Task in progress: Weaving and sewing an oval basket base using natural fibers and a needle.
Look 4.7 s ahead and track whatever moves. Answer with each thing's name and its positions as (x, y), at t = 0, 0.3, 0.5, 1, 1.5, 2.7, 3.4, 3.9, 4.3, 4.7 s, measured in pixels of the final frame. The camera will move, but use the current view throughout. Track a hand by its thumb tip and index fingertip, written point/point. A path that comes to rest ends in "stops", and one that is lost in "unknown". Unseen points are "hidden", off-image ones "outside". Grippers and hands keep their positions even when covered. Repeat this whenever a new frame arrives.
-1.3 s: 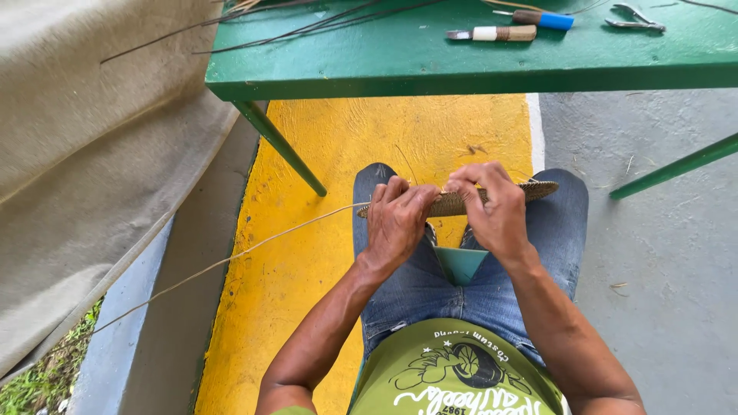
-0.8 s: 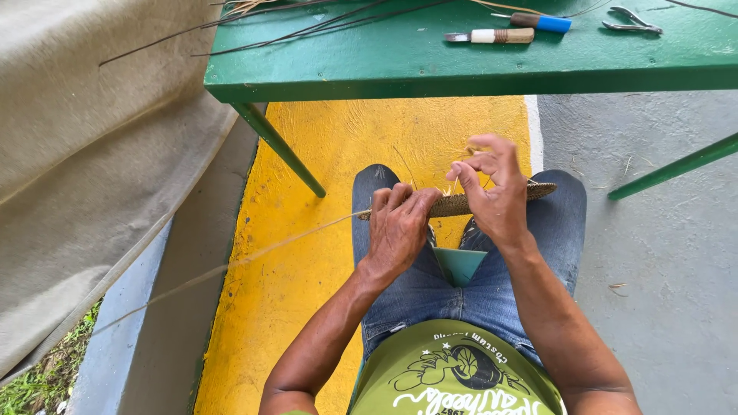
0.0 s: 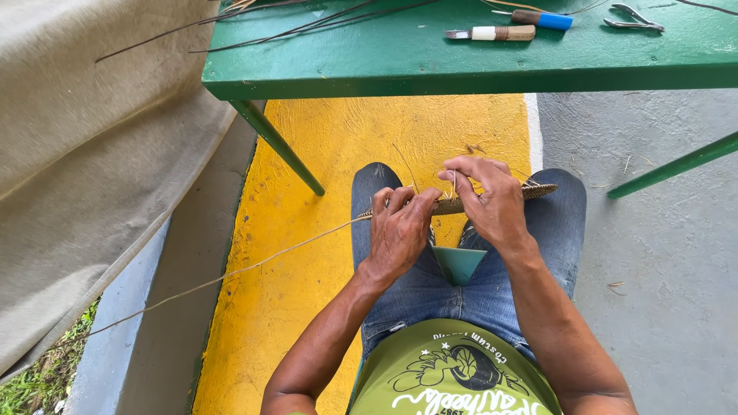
woven oval basket base: (457, 204) (456, 203) (457, 204) (457, 204) (460, 200) (453, 222) (447, 218) stops
left hand: (435, 207)/(437, 192) (436, 208)/(438, 191) (437, 209)/(437, 192) (435, 210)/(438, 194) (437, 206)/(439, 194) (414, 242)/(410, 228) (403, 232)/(391, 228) (407, 229)/(392, 225) (413, 226)/(389, 222) (410, 229)/(387, 233)
right hand: (450, 174)/(448, 160) (451, 182)/(455, 170) (450, 186)/(453, 176) (448, 192)/(452, 167) (446, 208)/(449, 197) (448, 238)/(453, 226) (445, 236)/(432, 224) (437, 232)/(426, 220) (438, 229)/(430, 216) (436, 234)/(424, 219)

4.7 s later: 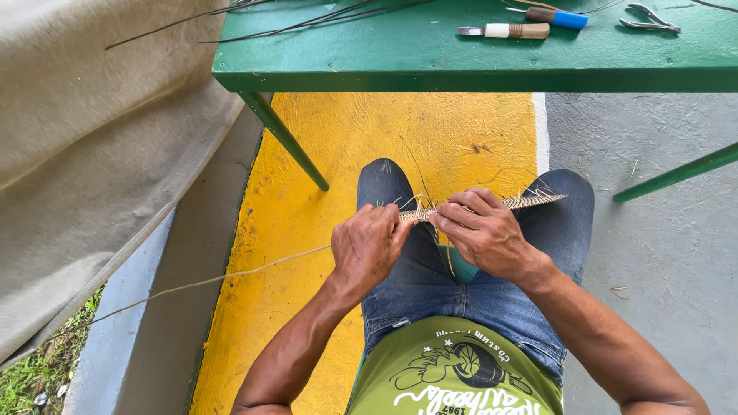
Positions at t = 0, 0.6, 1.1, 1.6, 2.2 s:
woven oval basket base: (457, 212) (459, 219) (462, 216) (466, 206) (467, 201)
left hand: (416, 224)/(393, 228) (422, 232)/(401, 223) (423, 240)/(415, 226) (438, 219)/(436, 206) (445, 201)/(443, 192)
right hand: (443, 231)/(430, 216) (440, 236)/(431, 221) (481, 234)/(480, 217) (464, 213)/(464, 201) (465, 206)/(469, 186)

